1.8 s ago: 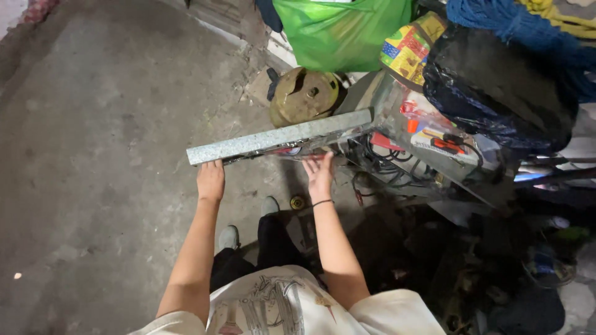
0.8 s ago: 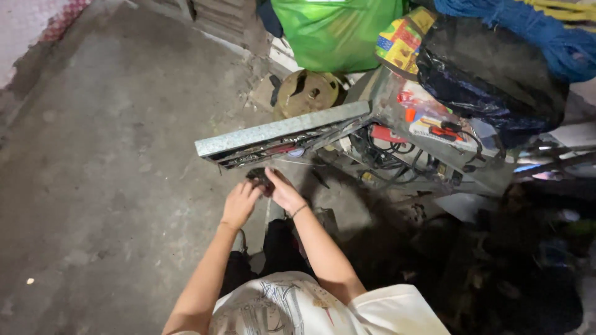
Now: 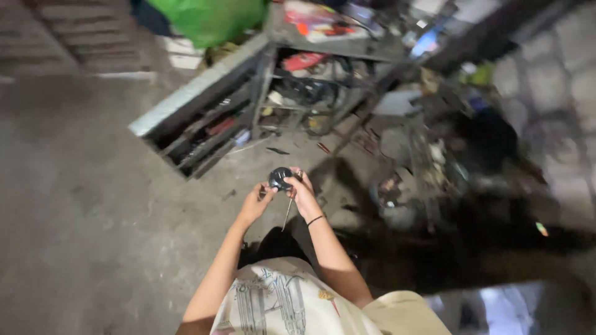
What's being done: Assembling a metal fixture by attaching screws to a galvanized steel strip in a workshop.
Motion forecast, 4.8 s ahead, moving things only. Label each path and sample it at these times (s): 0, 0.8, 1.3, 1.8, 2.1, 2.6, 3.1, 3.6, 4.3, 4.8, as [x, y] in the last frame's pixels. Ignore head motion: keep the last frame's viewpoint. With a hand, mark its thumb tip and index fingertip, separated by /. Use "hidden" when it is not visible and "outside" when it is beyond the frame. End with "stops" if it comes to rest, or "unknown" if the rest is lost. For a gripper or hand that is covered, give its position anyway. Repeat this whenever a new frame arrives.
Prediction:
round black tool part: [280, 179] outside outside outside outside hidden hidden hidden hidden hidden
red-handled screwdriver: [289, 207] outside outside outside outside hidden hidden hidden hidden hidden
left hand: [275, 191]/[270, 185] [392, 298]/[387, 291] [397, 309]/[401, 301] [366, 261]/[367, 258] [291, 217]/[291, 210] [215, 160]/[209, 152] [213, 151]/[201, 153] [213, 149]/[202, 153] [220, 145]/[210, 144] [223, 157]/[213, 144]
right hand: [287, 178]/[290, 168] [413, 309]/[419, 296] [420, 310]/[438, 308] [402, 271]/[410, 261] [330, 233]/[328, 223] [269, 156]/[265, 151] [246, 120]/[243, 119] [238, 126]/[239, 120] [252, 124]/[251, 124] [244, 124]/[235, 121]

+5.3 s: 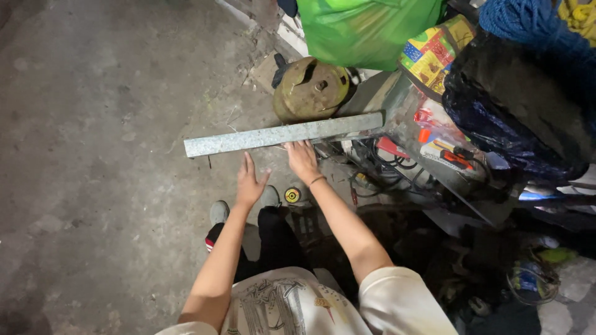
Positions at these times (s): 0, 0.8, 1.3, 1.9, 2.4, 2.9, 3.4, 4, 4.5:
bunch of silver wrenches: hidden [232, 192] [246, 214] [226, 221] [189, 221] [198, 220] [162, 185] [298, 271] outside
white string: hidden [262, 174] [262, 182] [263, 190] [243, 190] [262, 170] [307, 148] hidden hidden
left hand: [270, 171]/[245, 151] [236, 186]/[250, 185] [231, 195]/[242, 194] [219, 206]/[233, 207] [169, 213]/[185, 213] [184, 206]/[201, 214] [141, 170]/[161, 177] [302, 266]/[309, 266] outside
right hand: [286, 148]/[286, 142] [244, 205]/[239, 189] [256, 181]/[255, 173] [259, 174]/[259, 159] [263, 166]/[264, 162] [248, 211]/[243, 207] [326, 205]/[356, 181] [329, 300]/[321, 288] outside

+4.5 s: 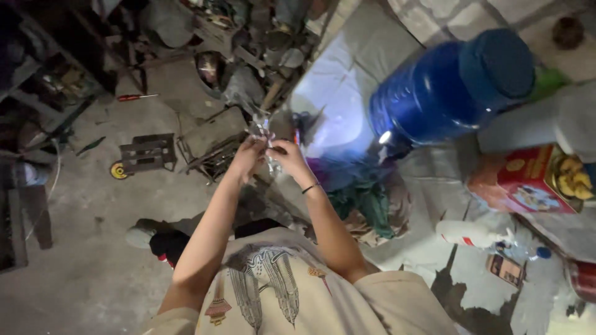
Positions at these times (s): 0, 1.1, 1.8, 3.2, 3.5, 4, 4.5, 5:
bunch of silver wrenches: [265, 144] [321, 131] hidden hidden hidden hidden hidden hidden
thin dark drill bits: hidden hidden hidden hidden hidden hidden outside [1, 224]
left hand: [262, 137]/[266, 136] [256, 154]/[248, 137] [41, 232]/[16, 233] [37, 228]/[19, 241] [33, 230]/[14, 242] [29, 232]/[12, 246] outside outside
right hand: [266, 152]/[268, 146] [321, 131]/[325, 127] [78, 189]/[59, 181] [53, 189]/[44, 188] [43, 193]/[40, 193] [15, 184]/[6, 186] outside outside

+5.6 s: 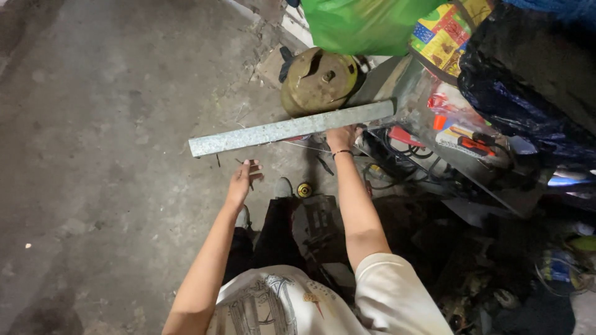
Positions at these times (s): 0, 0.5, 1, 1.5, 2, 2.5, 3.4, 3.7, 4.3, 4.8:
thin dark drill bits: [247, 172] [243, 177] [243, 178] [242, 180] [243, 171] [257, 167] [227, 169] [223, 167] [250, 172] [251, 167]
left hand: [246, 161]/[257, 162] [242, 165]/[254, 166] [242, 166]/[253, 166] [241, 168]/[252, 168] [245, 167]/[255, 168] [262, 170]/[266, 165] [231, 168]/[231, 161] [228, 164]/[229, 156] [252, 172]/[254, 169] [256, 170]/[257, 164]
right hand: [329, 122]/[336, 114] [334, 119]/[338, 111] [317, 119]/[324, 113] [286, 128]/[294, 122] [317, 124]/[319, 119] [328, 118]/[333, 118] [225, 151]/[233, 140] [232, 144]/[239, 130] [331, 128]/[333, 123] [321, 104]/[324, 100]

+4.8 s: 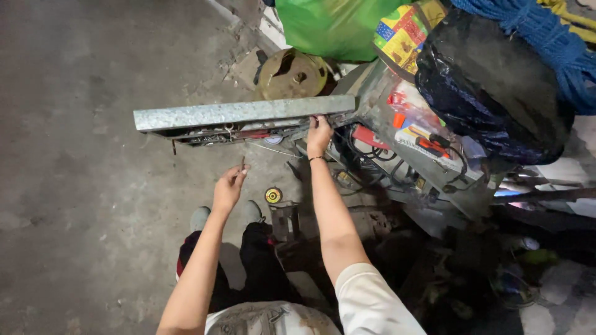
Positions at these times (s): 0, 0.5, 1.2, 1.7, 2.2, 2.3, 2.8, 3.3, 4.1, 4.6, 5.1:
thin dark drill bits: [240, 167] [226, 172] [222, 168] [219, 167] [233, 173] [241, 174] [246, 176] [237, 178] [225, 183] [226, 185] [240, 183]
left hand: [246, 171]/[247, 165] [231, 174]/[233, 168] [226, 168]/[228, 162] [223, 167]/[224, 161] [237, 171]/[241, 167] [245, 174]/[248, 170] [247, 174]/[248, 168] [238, 174]/[238, 169] [226, 179]/[226, 172] [227, 181]/[228, 175] [239, 179]/[242, 174]
right hand: [312, 115]/[315, 112] [239, 141]/[241, 128] [233, 142]/[244, 135] [228, 135]/[236, 127] [304, 139]/[304, 132] [321, 136]/[322, 130] [331, 127]/[332, 122] [262, 138]/[258, 132] [228, 143]/[234, 135] [244, 138]/[243, 132] [306, 137]/[306, 130]

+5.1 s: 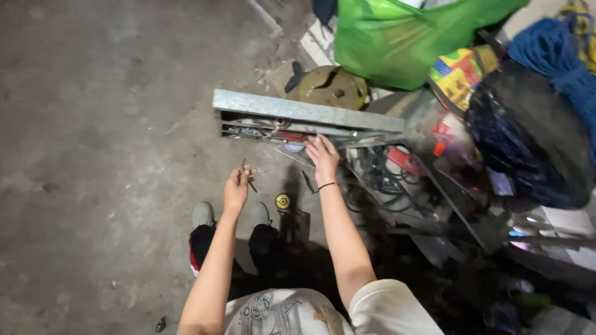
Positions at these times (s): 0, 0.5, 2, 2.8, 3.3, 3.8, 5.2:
thin dark drill bits: [246, 175] [247, 169] [233, 175] [251, 168] [253, 171] [228, 171] [220, 171]
left hand: [246, 171]/[249, 166] [249, 166]/[251, 162] [234, 170]/[236, 166] [253, 166]/[256, 161] [255, 167]/[258, 163] [229, 168]/[232, 163] [220, 168]/[224, 162]
right hand: [317, 139]/[318, 133] [344, 131]/[345, 126] [258, 138]/[264, 130] [339, 136]/[340, 135] [317, 133]/[318, 125] [235, 119]/[235, 117] [237, 109]/[242, 103]

